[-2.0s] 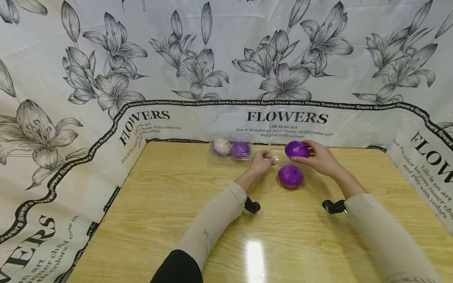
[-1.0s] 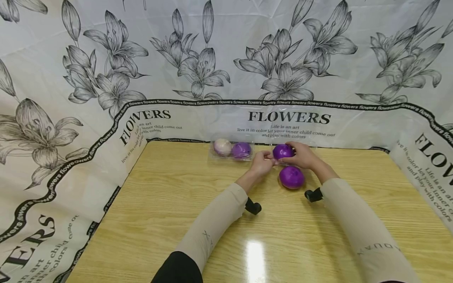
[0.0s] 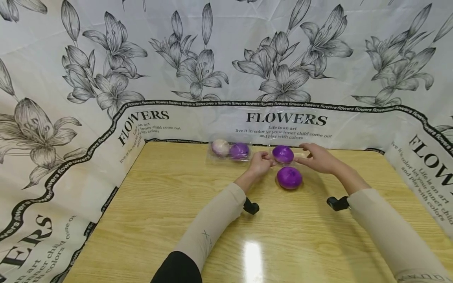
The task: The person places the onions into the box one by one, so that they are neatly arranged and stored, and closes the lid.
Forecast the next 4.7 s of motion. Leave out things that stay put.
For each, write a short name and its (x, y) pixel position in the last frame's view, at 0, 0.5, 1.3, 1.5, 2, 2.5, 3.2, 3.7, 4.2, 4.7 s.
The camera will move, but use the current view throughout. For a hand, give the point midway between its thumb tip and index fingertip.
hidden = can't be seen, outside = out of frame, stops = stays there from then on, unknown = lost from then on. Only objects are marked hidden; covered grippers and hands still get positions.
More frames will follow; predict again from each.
purple onion: (289, 178) (289, 178) (289, 178) (289, 178) (289, 178) (291, 180) (303, 169) (306, 160) (306, 156) (306, 153)
right hand: (303, 152) (307, 158) (304, 172) (301, 173) (297, 174) (298, 176) (310, 165) (312, 156) (312, 153) (312, 150)

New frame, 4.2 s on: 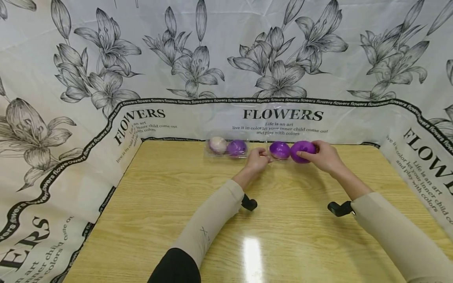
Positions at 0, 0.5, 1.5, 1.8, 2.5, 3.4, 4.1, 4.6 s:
right hand: (309, 149) (308, 146) (305, 148) (304, 148) (318, 121) (319, 114) (323, 122) (324, 132)

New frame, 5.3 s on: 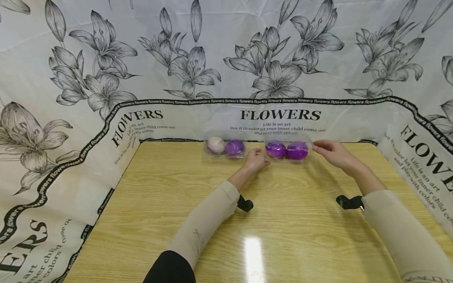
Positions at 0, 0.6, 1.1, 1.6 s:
right hand: (319, 144) (317, 151) stops

